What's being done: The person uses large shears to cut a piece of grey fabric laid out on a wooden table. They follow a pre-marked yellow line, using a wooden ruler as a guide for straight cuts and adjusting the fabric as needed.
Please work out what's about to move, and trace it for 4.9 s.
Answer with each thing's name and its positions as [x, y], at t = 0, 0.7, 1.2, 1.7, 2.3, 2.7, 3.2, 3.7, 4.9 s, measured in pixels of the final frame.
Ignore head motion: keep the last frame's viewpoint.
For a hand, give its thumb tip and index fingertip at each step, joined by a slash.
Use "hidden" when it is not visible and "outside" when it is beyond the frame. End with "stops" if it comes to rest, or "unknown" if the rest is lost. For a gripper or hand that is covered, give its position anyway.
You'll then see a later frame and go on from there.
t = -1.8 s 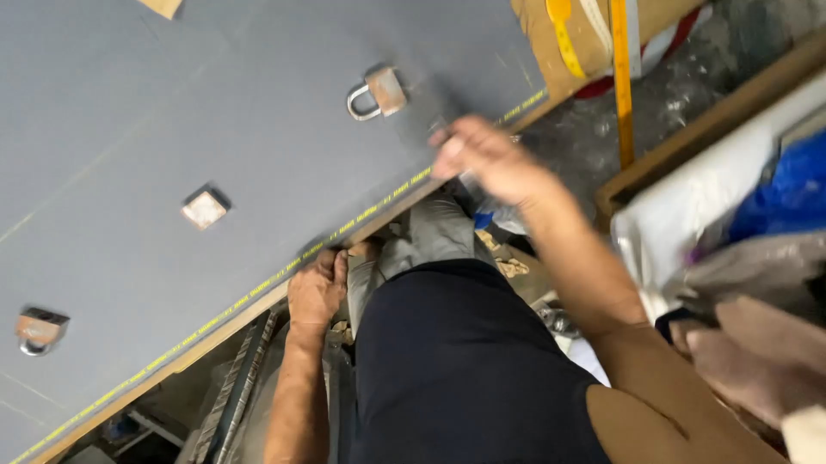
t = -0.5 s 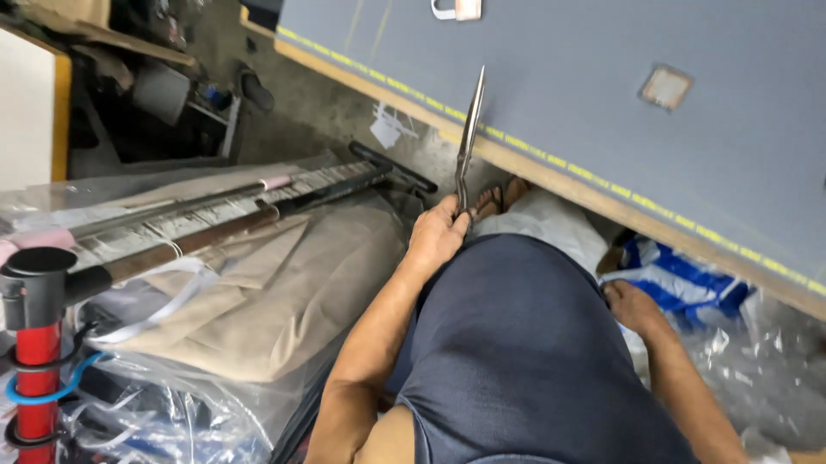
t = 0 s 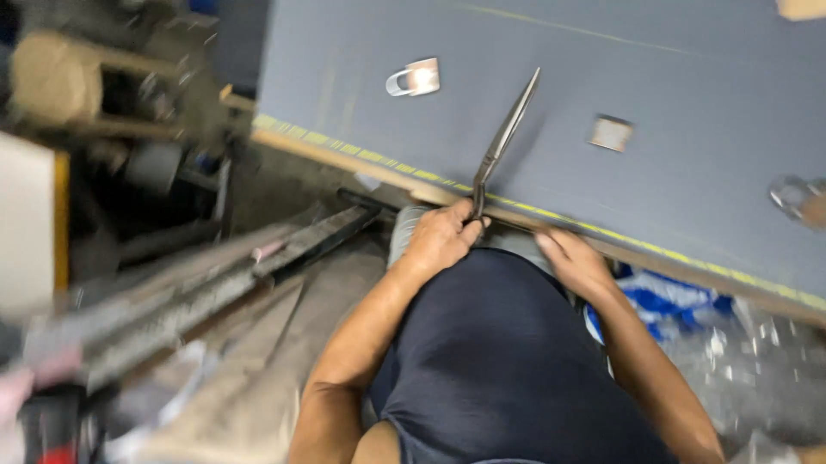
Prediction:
large metal shears: [492, 157] [478, 166] [398, 142] [382, 145] [378, 150] [378, 146] [373, 141] [348, 134] [424, 109]
grey fabric with yellow markings: [555, 122] [555, 122] [453, 118] [441, 128] [400, 88] [405, 55] [461, 4] outside [442, 139]
left hand: [484, 221]/[475, 221] [360, 84]/[365, 80] [264, 34]/[262, 28] [283, 46]/[285, 50] [282, 46]/[285, 45] [275, 39]/[276, 40] [270, 42]/[286, 34] [251, 35]/[269, 29] [272, 95]/[259, 60]
right hand: [538, 236]/[540, 231] [430, 175]/[438, 169] [369, 157]/[368, 160] [351, 152]/[353, 156] [353, 152]/[361, 157] [349, 152]/[357, 156] [348, 153]/[353, 154] [325, 140]/[328, 151] [399, 116]/[396, 122]

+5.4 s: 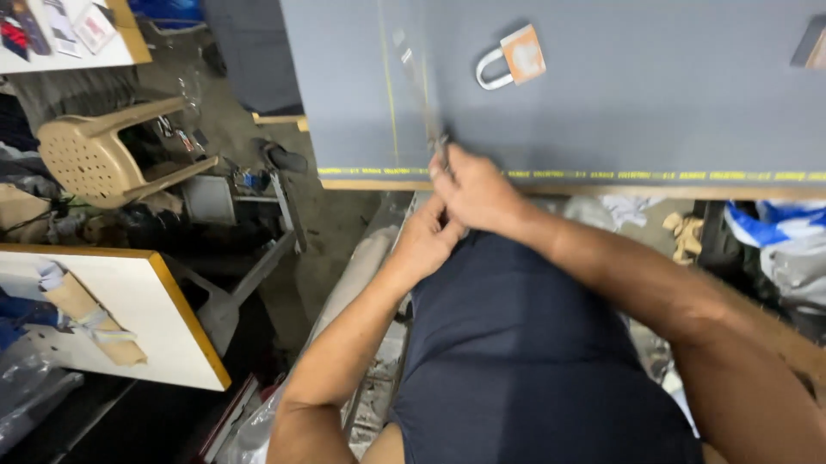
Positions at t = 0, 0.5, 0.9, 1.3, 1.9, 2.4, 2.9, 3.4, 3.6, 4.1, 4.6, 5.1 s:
large metal shears: [435, 129] [337, 166] [348, 186] [352, 217] [343, 185] [346, 173] [343, 173] [331, 138] [323, 128] [321, 89] [317, 52] [322, 35]
left hand: [464, 210]/[467, 198] [394, 212]/[383, 227] [393, 231]/[385, 241] [380, 271]/[374, 266] [379, 257]/[371, 257] [390, 248]/[400, 233] [387, 248]/[400, 240] [394, 226]/[397, 220] [391, 219]/[395, 218] [385, 204]/[385, 207] [379, 184]/[393, 185] [384, 170]/[397, 174]
right hand: [433, 168]/[443, 168] [413, 210]/[428, 219] [428, 198]/[440, 207] [424, 194]/[420, 179] [427, 142]/[418, 94] [427, 143]/[420, 92] [428, 142]/[419, 92] [420, 135]/[415, 89] [413, 131]/[413, 87] [337, 135]/[329, 99] [333, 135]/[327, 99] [323, 136]/[326, 99]

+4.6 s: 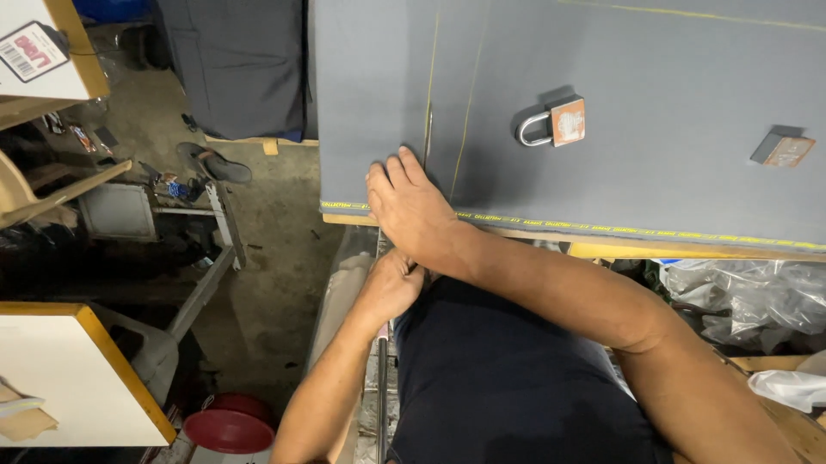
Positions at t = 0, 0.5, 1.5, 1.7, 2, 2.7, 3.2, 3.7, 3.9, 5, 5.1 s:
large metal shears: [425, 180] [424, 160] [428, 122] [431, 114] [432, 112] [461, 157] [601, 158] [604, 158] [613, 160] stops
grey fabric with yellow markings: [574, 116] [574, 116] [574, 116] [574, 116] [574, 116] [574, 116] [574, 116] [574, 116] [574, 116] [592, 101] [588, 105]
left hand: [421, 264]/[431, 262] [423, 248]/[431, 249] [423, 184]/[402, 180] [376, 241]/[347, 169] [399, 243]/[339, 167] [431, 254]/[423, 230] [534, 212]/[533, 223] [551, 245]/[547, 251] [381, 242]/[386, 238] [260, 142]/[274, 142] [236, 129]/[250, 119]
right hand: [369, 211]/[368, 177] [359, 212]/[363, 174] [339, 211]/[366, 174] [336, 204]/[368, 171] [337, 199]/[370, 169] [333, 198]/[370, 171] [354, 203]/[360, 179] [336, 198]/[352, 186] [342, 202]/[359, 187] [433, 120]/[463, 21] [434, 120]/[463, 18]

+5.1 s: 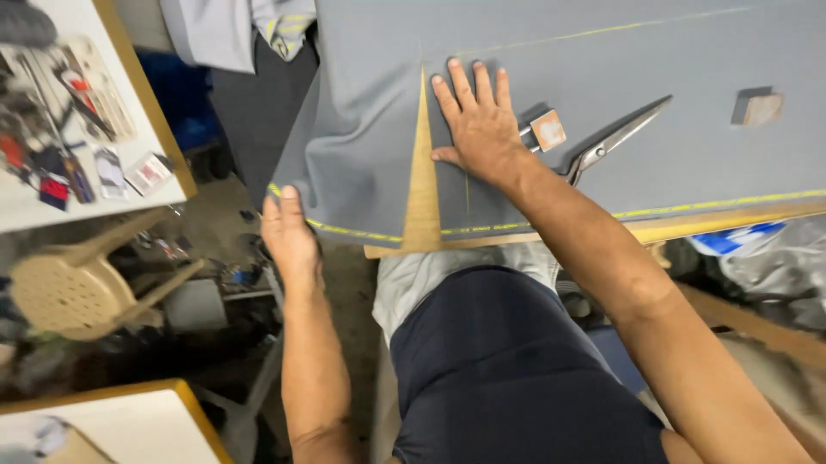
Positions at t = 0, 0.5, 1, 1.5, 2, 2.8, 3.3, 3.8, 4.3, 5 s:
large metal shears: [596, 151] [596, 151] [596, 151] [596, 151] [596, 151] [596, 151] [603, 154] [604, 186] [495, 238] [343, 212]
grey fabric with yellow markings: [555, 116] [543, 45] [551, 22] outside [500, 106] stops
left hand: [285, 190]/[294, 183] outside outside outside outside outside [394, 157]/[404, 129] [397, 224]/[409, 206] [449, 278]/[458, 283] [292, 250]/[291, 223]
right hand: [433, 157]/[437, 79] [432, 160]/[436, 82] [436, 162]/[438, 77] outside unknown

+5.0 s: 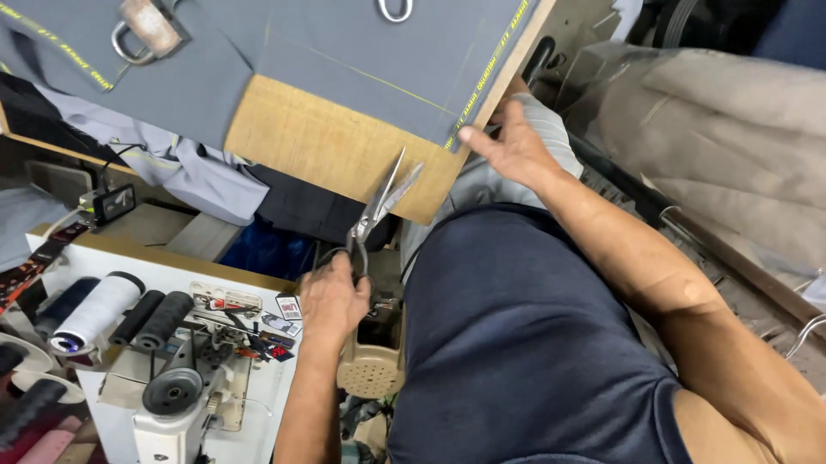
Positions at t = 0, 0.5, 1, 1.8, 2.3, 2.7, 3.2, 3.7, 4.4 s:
large metal shears: [370, 219] [403, 203] [411, 186] [410, 189] [413, 185] [416, 174] [427, 152] [436, 131] [450, 96]
left hand: [367, 282]/[349, 265] [393, 259]/[390, 252] [404, 240]/[399, 237] [404, 241]/[404, 238] [409, 235]/[410, 230] [412, 229]/[412, 225] [422, 208]/[422, 205] [433, 189]/[431, 188] [446, 160]/[444, 157]
right hand: [456, 132]/[491, 109] [450, 132]/[475, 114] [450, 133]/[470, 113] [448, 132]/[467, 113] [449, 128]/[469, 104] [446, 125]/[471, 101] [442, 115]/[480, 91] [449, 123]/[481, 98] [451, 124]/[479, 104]

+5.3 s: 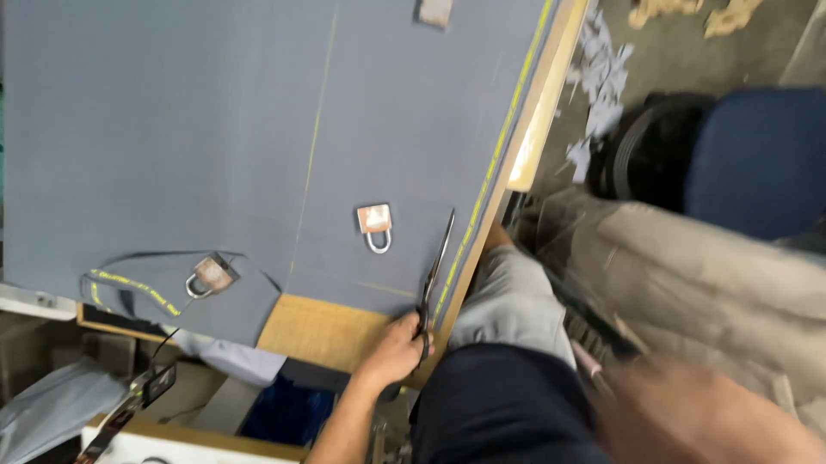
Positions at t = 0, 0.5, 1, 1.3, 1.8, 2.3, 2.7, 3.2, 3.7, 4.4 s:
large metal shears: [431, 281] [432, 271] [432, 275] [430, 275] [433, 271] [435, 266] [440, 250] [446, 229] [454, 210] [465, 176]
left hand: [422, 335]/[429, 339] [423, 332]/[432, 330] [424, 332]/[433, 331] [434, 331]/[429, 332] [439, 328]/[434, 321] [439, 319]/[437, 315] [443, 306]/[441, 303] [448, 285]/[447, 282] [456, 260]/[452, 260] [469, 232]/[467, 232]

